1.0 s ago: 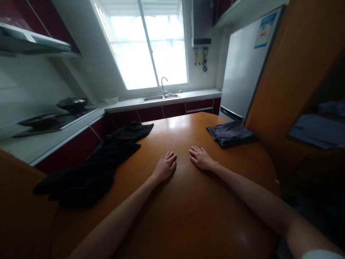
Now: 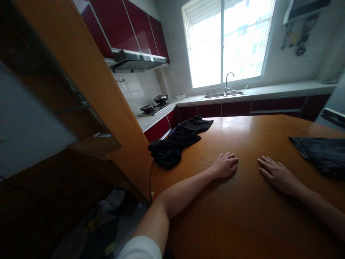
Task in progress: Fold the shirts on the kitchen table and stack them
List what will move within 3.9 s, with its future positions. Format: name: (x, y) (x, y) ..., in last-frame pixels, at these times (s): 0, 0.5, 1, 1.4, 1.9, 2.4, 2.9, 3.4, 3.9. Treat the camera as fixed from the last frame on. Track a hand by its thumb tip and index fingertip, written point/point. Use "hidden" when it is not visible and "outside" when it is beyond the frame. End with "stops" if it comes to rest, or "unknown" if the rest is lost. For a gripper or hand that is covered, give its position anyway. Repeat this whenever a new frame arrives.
black polo shirt: (181, 139) (181, 139) (180, 140) (188, 142) (189, 143) (208, 148) (226, 154) (240, 159) (234, 157)
left hand: (237, 166)/(240, 162) (204, 146)/(206, 142) (194, 141)/(197, 140) (221, 153)/(224, 152) (222, 152)/(223, 153) (250, 175)/(249, 177) (220, 150)/(220, 144) (220, 147)/(222, 139) unknown
right hand: (260, 168)/(257, 160) (260, 168)/(257, 160) (260, 168)/(258, 160) (260, 168)/(257, 160) (260, 167)/(257, 160) (257, 171)/(246, 163) (286, 171)/(274, 169) (301, 181)/(300, 183) (280, 170)/(276, 166)

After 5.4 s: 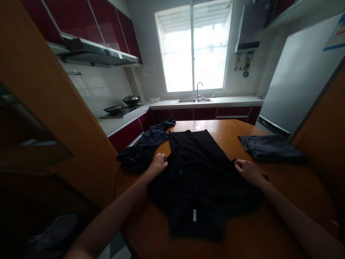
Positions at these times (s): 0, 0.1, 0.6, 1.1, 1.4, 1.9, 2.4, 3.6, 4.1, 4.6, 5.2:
black polo shirt: (198, 173) (199, 174) (193, 172) (194, 172) (195, 173) (196, 176) (200, 179) (203, 174) (203, 167) stops
left hand: (166, 162)/(166, 163) (159, 162)/(160, 161) (139, 175)/(143, 172) (156, 215)/(167, 203) (165, 216)/(167, 219) (164, 165)/(164, 165) (167, 158)/(165, 157) (174, 136)/(175, 134) (174, 133)/(176, 131) (195, 136)/(194, 132) (193, 133)/(192, 130)
right hand: (236, 165)/(234, 167) (236, 165)/(235, 168) (240, 165)/(240, 165) (235, 204)/(232, 197) (238, 218)/(241, 226) (251, 170)/(252, 170) (268, 181)/(275, 183) (228, 135)/(230, 135) (228, 131)/(229, 132) (205, 135)/(205, 131) (208, 132)/(210, 129)

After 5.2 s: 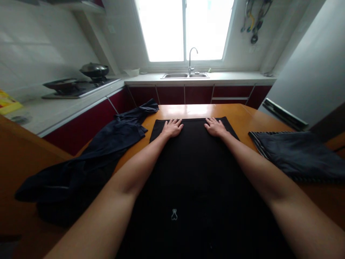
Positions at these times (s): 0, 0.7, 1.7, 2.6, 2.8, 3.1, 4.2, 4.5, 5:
left hand: (183, 126)/(181, 120) (167, 134)/(163, 127) (166, 177)/(161, 161) (157, 177)/(153, 164) (161, 176)/(153, 161) (175, 160)/(170, 148) (189, 135)/(189, 128) (169, 126)/(166, 121) (169, 137)/(166, 129)
right hand: (204, 125)/(206, 120) (220, 131)/(223, 125) (221, 175)/(222, 160) (227, 175)/(225, 161) (227, 175)/(225, 161) (227, 174)/(225, 161) (197, 135)/(197, 127) (220, 123)/(224, 117) (216, 139)/(217, 132)

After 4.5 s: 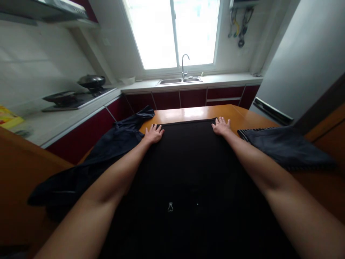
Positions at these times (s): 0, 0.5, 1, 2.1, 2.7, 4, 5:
black polo shirt: (194, 189) (194, 189) (194, 189) (194, 189) (194, 189) (196, 178) (197, 183)
left hand: (165, 129)/(162, 125) (165, 139)/(162, 133) (191, 221)/(192, 191) (187, 230)/(192, 201) outside/(188, 218) (131, 192)/(127, 197) (143, 185)/(148, 186)
right hand: (211, 123)/(215, 118) (208, 138)/(209, 132) (192, 198)/(189, 178) (194, 207)/(192, 184) stops

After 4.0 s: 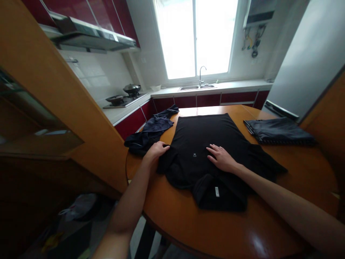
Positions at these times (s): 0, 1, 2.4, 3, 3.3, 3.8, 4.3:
left hand: (170, 148)/(167, 151) (179, 140)/(180, 144) (173, 142)/(174, 145) (180, 143)/(182, 141) (184, 143)/(185, 145) (177, 140)/(177, 141) (176, 143)/(175, 143)

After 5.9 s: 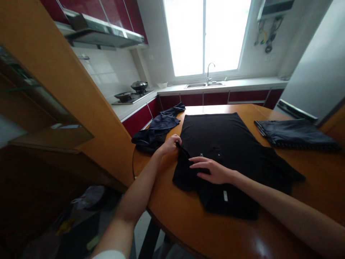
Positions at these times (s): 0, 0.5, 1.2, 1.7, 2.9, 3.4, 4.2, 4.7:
left hand: (177, 146)/(181, 146) (179, 144)/(176, 145) (182, 138)/(184, 137) (188, 144)/(191, 143) (179, 181)/(186, 177) (185, 145)/(184, 142) (195, 132)/(193, 128) (193, 134)/(192, 129)
right hand: (199, 174)/(190, 169) (201, 166)/(194, 166) (197, 170)/(190, 156) (201, 158)/(198, 156) (200, 164)/(195, 158) (200, 164)/(196, 157) stops

